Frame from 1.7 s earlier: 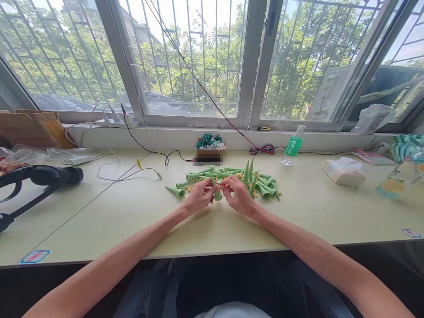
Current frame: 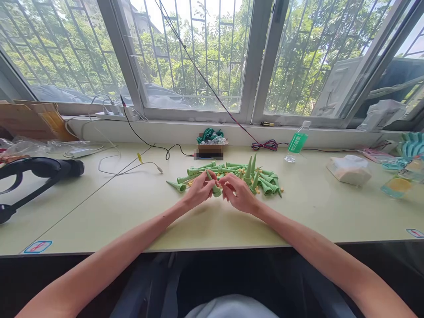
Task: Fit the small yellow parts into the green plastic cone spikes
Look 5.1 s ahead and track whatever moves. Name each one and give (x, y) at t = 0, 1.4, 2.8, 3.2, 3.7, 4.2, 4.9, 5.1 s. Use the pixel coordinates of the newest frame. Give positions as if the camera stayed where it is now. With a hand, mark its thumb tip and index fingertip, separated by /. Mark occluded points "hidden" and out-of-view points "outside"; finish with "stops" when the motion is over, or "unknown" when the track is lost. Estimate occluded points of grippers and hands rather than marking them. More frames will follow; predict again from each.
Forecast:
green plastic cone spike: (215, 187) (214, 187) (216, 190) (216, 190) (216, 192) (217, 189) (219, 182) (220, 179)
right hand: (224, 186)/(220, 188) (224, 183)/(221, 185) (222, 185)/(226, 193) (220, 186)/(224, 192) (221, 187)/(228, 195) (222, 187)/(227, 195) (225, 182)/(226, 191) (226, 180)/(228, 188)

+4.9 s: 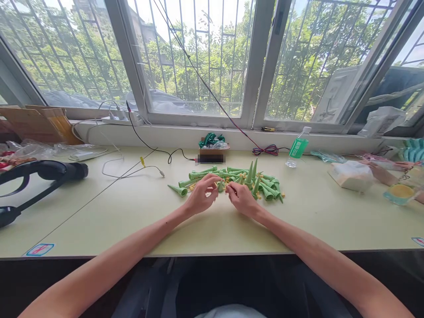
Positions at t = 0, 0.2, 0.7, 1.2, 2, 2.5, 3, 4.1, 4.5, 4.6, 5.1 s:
left hand: (220, 189)/(223, 186) (219, 180)/(215, 182) (221, 184)/(221, 183) (223, 189)/(222, 182) (218, 176)/(216, 184) (220, 179)/(219, 185) (224, 191)/(221, 181) (219, 179)/(217, 202) (220, 180)/(220, 201) (221, 181)/(221, 200) (223, 185)/(220, 197)

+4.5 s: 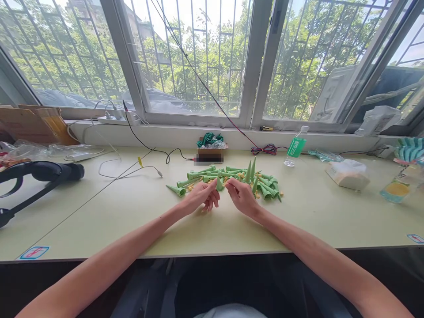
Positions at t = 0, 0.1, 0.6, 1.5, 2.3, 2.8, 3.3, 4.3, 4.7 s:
green plastic cone spike: (220, 185) (220, 185) (221, 190) (222, 187) (219, 185) (221, 190) (221, 191) (222, 188) (223, 193)
left hand: (218, 180)/(219, 201) (219, 180)/(219, 200) (221, 185)/(219, 197) (223, 190)/(221, 184) (216, 177)/(222, 202) (221, 186)/(221, 195) (226, 194)/(222, 197) (221, 185)/(221, 202) (224, 194)/(218, 198)

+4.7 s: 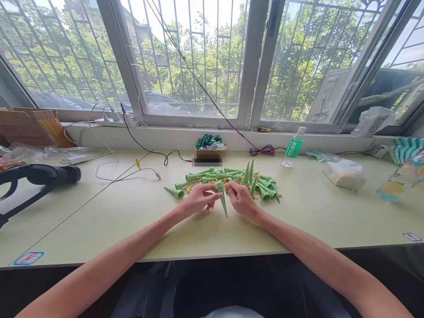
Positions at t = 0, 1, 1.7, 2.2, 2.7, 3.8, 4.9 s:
green plastic cone spike: (222, 194) (222, 185) stops
left hand: (223, 195)/(217, 200) (217, 182)/(224, 204) (219, 184)/(222, 203) (224, 196)/(224, 197) (223, 192)/(221, 188) (219, 186)/(217, 199) (223, 192)/(219, 186)

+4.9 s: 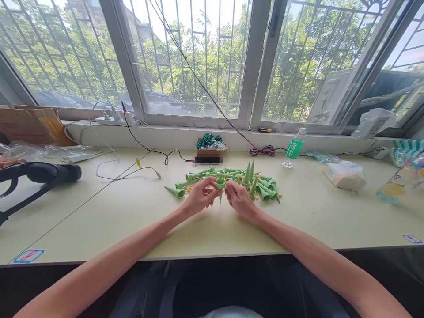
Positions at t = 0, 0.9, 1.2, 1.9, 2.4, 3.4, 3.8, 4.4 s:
left hand: (223, 192)/(219, 186) (217, 183)/(220, 198) (221, 191)/(219, 197) (224, 198)/(222, 196) (223, 194)/(225, 193) (222, 194)/(221, 198) (222, 194)/(219, 200) (221, 194)/(216, 201)
right hand: (227, 183)/(228, 195) (225, 186)/(228, 195) (225, 186)/(231, 195) (223, 186)/(230, 199) (222, 186)/(228, 199) (220, 193)/(228, 203) stops

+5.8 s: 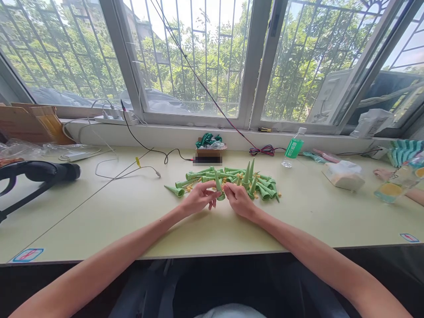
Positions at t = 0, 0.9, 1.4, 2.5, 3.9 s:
small yellow plastic part: (223, 188) (224, 190) (222, 196) stops
left hand: (224, 194)/(225, 193) (225, 198)/(222, 200) (220, 197)/(223, 202) (221, 199)/(223, 204) (219, 191)/(221, 199)
right hand: (224, 186)/(230, 196) (224, 188)/(231, 199) (222, 195)/(233, 203) (217, 201)/(225, 207) (216, 201)/(229, 207)

